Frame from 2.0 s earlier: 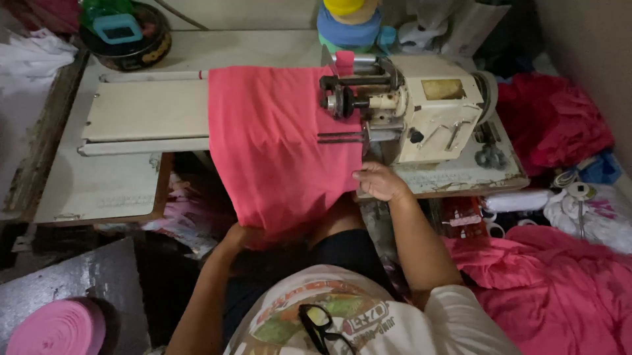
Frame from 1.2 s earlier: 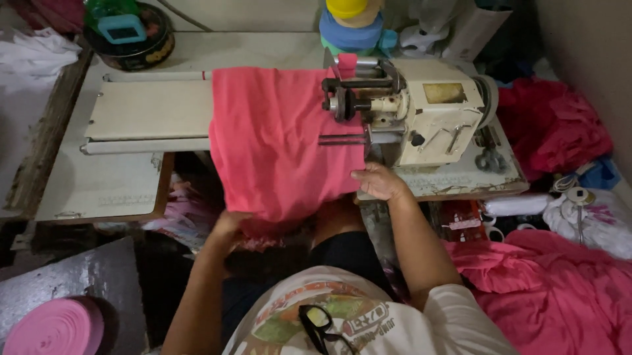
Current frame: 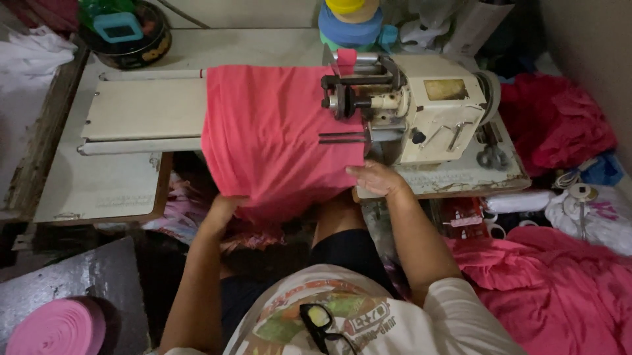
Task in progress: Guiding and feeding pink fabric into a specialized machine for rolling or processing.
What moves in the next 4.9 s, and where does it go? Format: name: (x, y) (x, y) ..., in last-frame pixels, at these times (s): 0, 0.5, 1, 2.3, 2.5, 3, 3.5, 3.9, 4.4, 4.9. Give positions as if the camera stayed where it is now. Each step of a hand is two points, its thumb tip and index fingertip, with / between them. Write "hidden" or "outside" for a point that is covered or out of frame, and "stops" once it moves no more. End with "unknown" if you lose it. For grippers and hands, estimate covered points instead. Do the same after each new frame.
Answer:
left hand: (252, 198)/(240, 187) (258, 198)/(253, 187) (252, 195)/(247, 188) (252, 202)/(248, 202) (256, 195)/(248, 192) (249, 200)/(243, 189) (252, 199)/(248, 190) (252, 195)/(242, 186) (254, 199)/(252, 190) (232, 174)/(229, 168)
right hand: (346, 168)/(336, 163) (348, 167)/(338, 162) (349, 164)/(338, 158) (349, 164)/(339, 156) (348, 164)/(338, 155) (348, 161)/(340, 149) (347, 165)/(337, 156) stops

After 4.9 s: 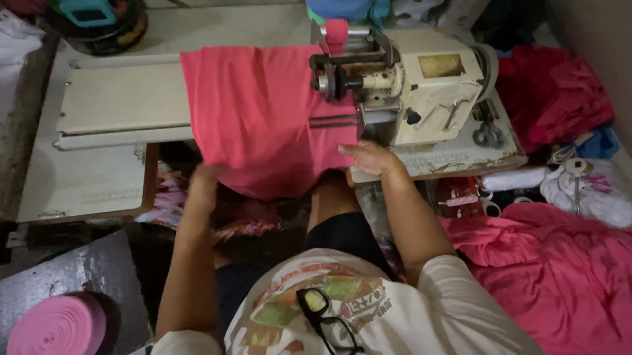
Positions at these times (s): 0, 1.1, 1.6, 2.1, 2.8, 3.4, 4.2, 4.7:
left hand: (221, 163)/(219, 157) (239, 182)/(233, 174) (233, 179)/(225, 164) (245, 172)/(228, 172) (240, 182)/(236, 170) (227, 177)/(224, 173) (243, 187)/(231, 175) (228, 179)/(228, 173)

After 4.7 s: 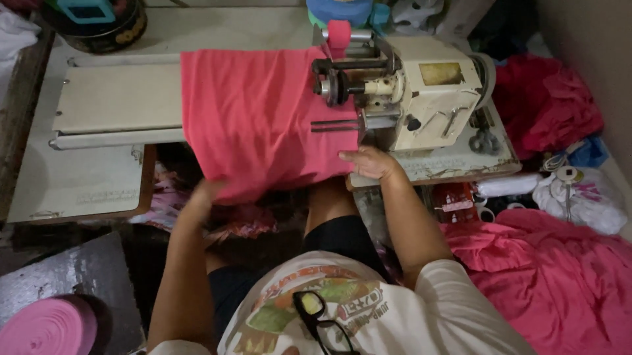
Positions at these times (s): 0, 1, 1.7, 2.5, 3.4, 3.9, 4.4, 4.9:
left hand: (227, 181)/(226, 175) (223, 171)/(219, 166) (233, 188)/(238, 182) (250, 190)/(243, 178) (250, 184)/(249, 174) (229, 166)/(228, 158) (247, 180)/(241, 171) (236, 172)/(228, 168)

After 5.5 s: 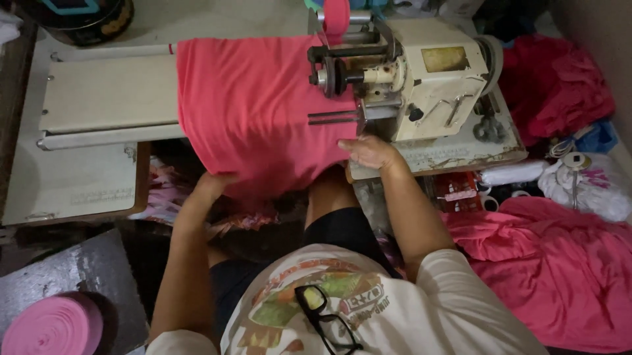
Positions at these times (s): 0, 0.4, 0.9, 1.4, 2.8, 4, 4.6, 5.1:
left hand: (244, 173)/(228, 160) (221, 164)/(220, 153) (208, 159)/(210, 151) (233, 163)/(219, 163) (220, 170)/(217, 156) (241, 177)/(234, 163) (247, 178)/(235, 167) (254, 178)/(249, 174)

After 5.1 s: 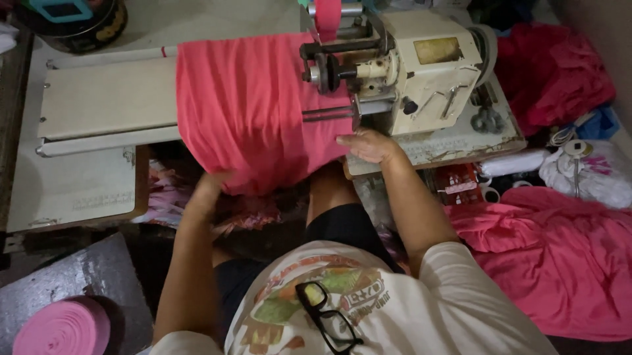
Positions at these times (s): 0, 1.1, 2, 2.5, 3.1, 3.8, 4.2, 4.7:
left hand: (252, 176)/(247, 173) (240, 177)/(231, 161) (224, 172)/(216, 158) (234, 172)/(225, 162) (220, 165)/(213, 156) (236, 171)/(226, 161) (228, 157)/(217, 156) (224, 163)/(221, 150)

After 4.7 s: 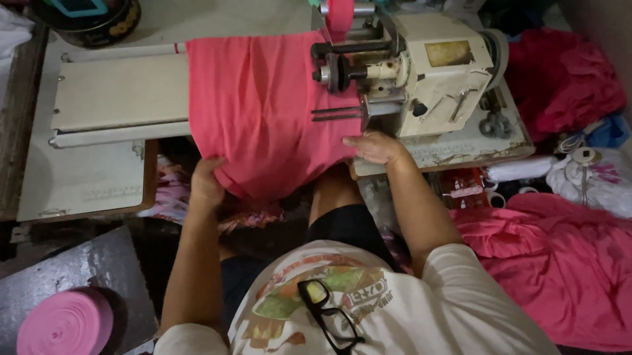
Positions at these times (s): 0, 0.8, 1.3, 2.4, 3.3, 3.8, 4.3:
left hand: (231, 160)/(228, 147) (233, 154)/(227, 147) (255, 173)/(246, 165) (242, 173)/(238, 162) (239, 171)/(239, 162) (234, 165)/(231, 162) (208, 160)/(208, 158)

